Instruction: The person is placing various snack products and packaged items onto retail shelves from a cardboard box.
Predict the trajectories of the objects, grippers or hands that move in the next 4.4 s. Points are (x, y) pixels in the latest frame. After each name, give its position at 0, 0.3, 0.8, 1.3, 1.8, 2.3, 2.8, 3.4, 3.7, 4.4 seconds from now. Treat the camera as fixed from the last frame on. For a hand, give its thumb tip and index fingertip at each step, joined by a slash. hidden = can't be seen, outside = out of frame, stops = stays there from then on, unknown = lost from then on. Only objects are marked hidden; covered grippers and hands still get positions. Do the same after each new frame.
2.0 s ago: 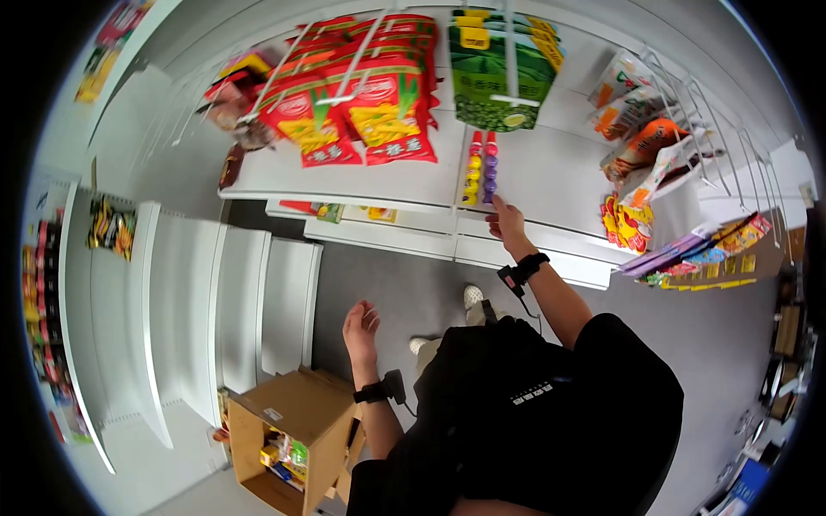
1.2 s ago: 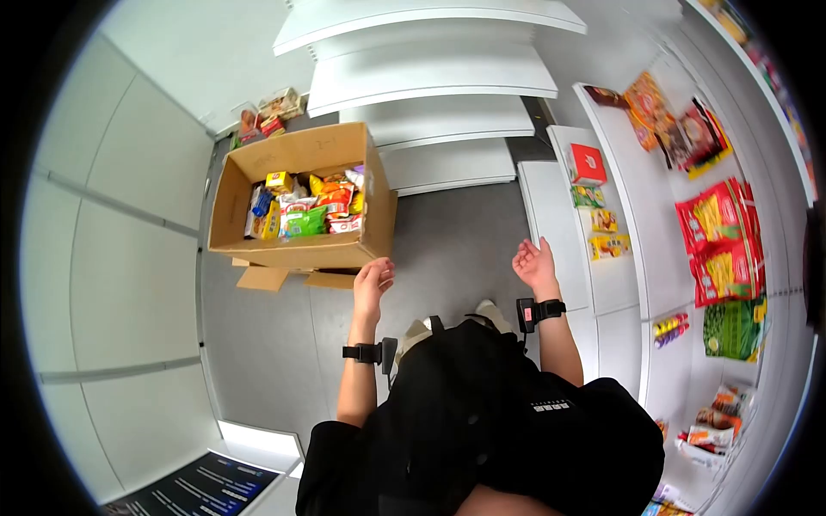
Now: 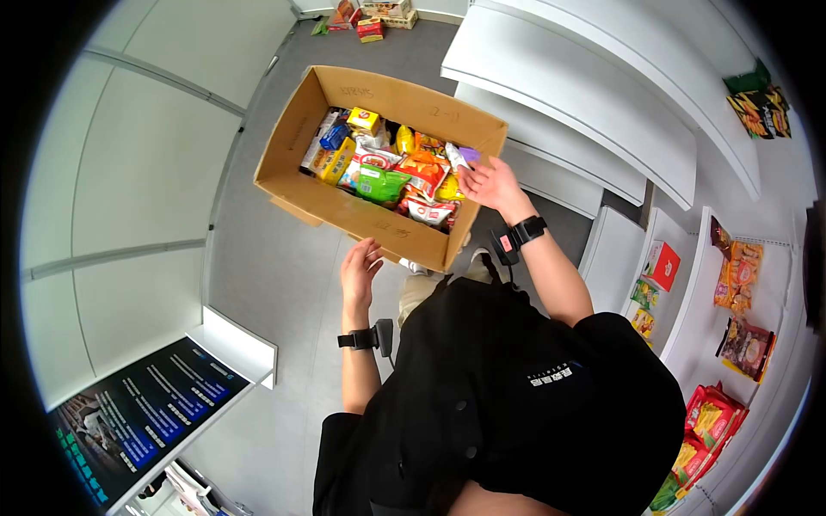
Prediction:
orange and pink ball candy stick: hidden hidden hidden hidden hidden hidden hidden (407, 156) (458, 176) (626, 396)
left hand: (363, 245)/(372, 240) (327, 217)/(337, 213) (322, 199)/(331, 202) (341, 193)/(349, 196) (331, 191)/(340, 194) (308, 221)/(318, 222) (300, 219)/(313, 221) (327, 205)/(340, 206) (399, 182)/(411, 181) (615, 360)/(619, 351)
right hand: (489, 157)/(471, 164) (404, 158)/(391, 169) (410, 181)/(406, 185) (408, 182)/(409, 181) (409, 197)/(412, 191) (411, 189)/(408, 197) (408, 176)/(408, 183) (425, 157)/(428, 162) (497, 197)/(483, 188) (616, 400)/(619, 379)

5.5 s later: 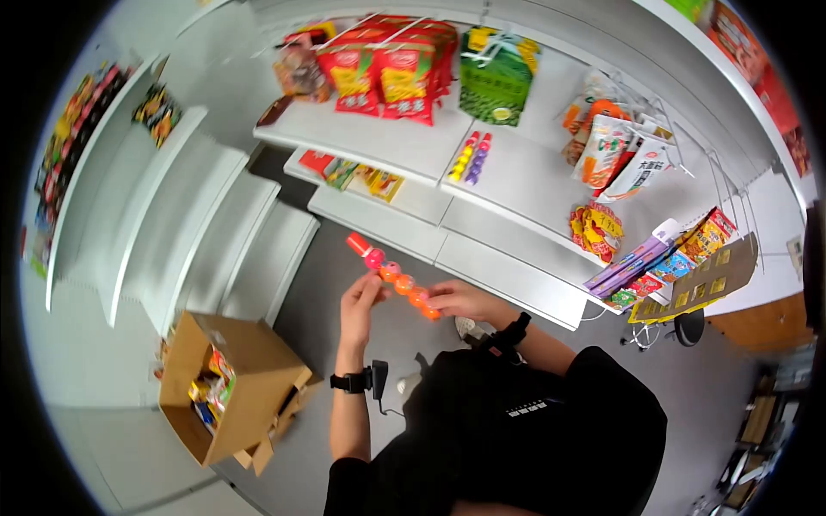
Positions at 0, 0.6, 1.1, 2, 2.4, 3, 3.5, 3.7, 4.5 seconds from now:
orange and pink ball candy stick: (396, 279) (495, 165) (493, 164) (507, 175) stops
left hand: (376, 277)/(383, 268) (402, 260)/(401, 255) (387, 298)/(386, 294) (290, 411)/(294, 403) (265, 419)/(271, 412) (204, 374)/(208, 368) (210, 369)/(214, 369) stops
right hand: (428, 299)/(420, 300) (502, 170)/(501, 180) (486, 172)/(492, 182) (356, 279)/(357, 289) (286, 311)/(286, 320) (221, 258)/(219, 266) (202, 251)/(201, 259) (189, 256)/(188, 263) (182, 269)/(182, 275)

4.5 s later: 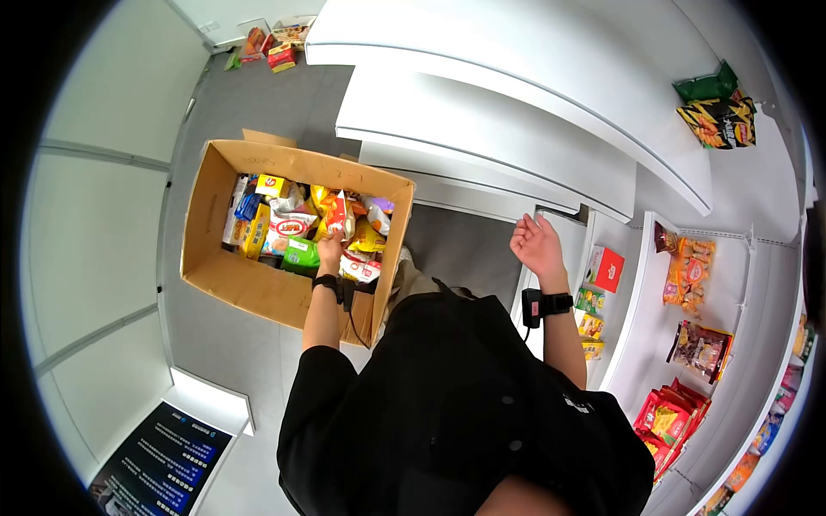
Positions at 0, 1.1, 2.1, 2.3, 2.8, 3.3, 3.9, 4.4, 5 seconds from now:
orange and cream chip bag: (339, 217) (606, 318) (662, 223) (664, 198) (707, 136) (708, 59) (701, 53) (692, 72) (692, 72)
left hand: (342, 232)/(345, 231) (620, 346)/(627, 337) (674, 277)/(672, 252) (673, 243)/(670, 216) (703, 194)/(712, 139) (683, 164)/(684, 106) (647, 174)/(635, 107) (577, 205)/(565, 159) (474, 357)/(455, 337)
right hand: (538, 215)/(527, 217) (629, 361)/(633, 314) (698, 279)/(701, 249) (706, 256)/(718, 233) (743, 167)/(749, 154) (724, 65)/(737, 85) (713, 59)/(736, 86) (714, 168)/(710, 160) (625, 306)/(617, 299)

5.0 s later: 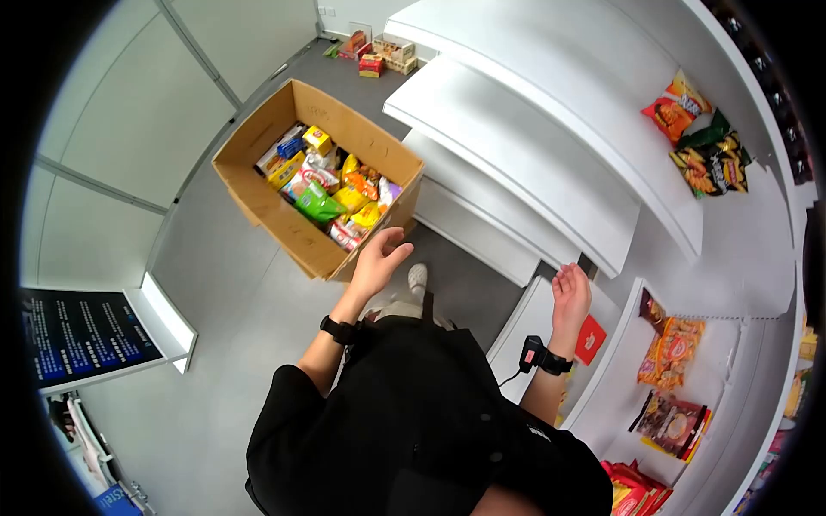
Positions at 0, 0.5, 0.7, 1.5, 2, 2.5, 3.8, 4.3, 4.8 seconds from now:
white snack bag with red trim: (347, 233) (347, 233) (347, 233) (359, 234) (363, 171) (411, 190) (571, 309) (563, 180) (640, 61)
left hand: (408, 248)/(400, 232) (345, 234)/(344, 232) (331, 212)/(331, 218) (350, 210)/(350, 216) (345, 154)/(344, 159) (378, 160)/(376, 170) (602, 286)/(598, 279) (559, 193)/(568, 170) (527, 122)/(540, 99)
right hand: (579, 269)/(573, 265) (565, 319)/(559, 314) (545, 300)/(539, 295) (486, 247)/(482, 244) (476, 230)/(471, 226) (467, 229)/(477, 207) (579, 346)/(595, 325) (583, 202)/(604, 189) (656, 71)/(658, 69)

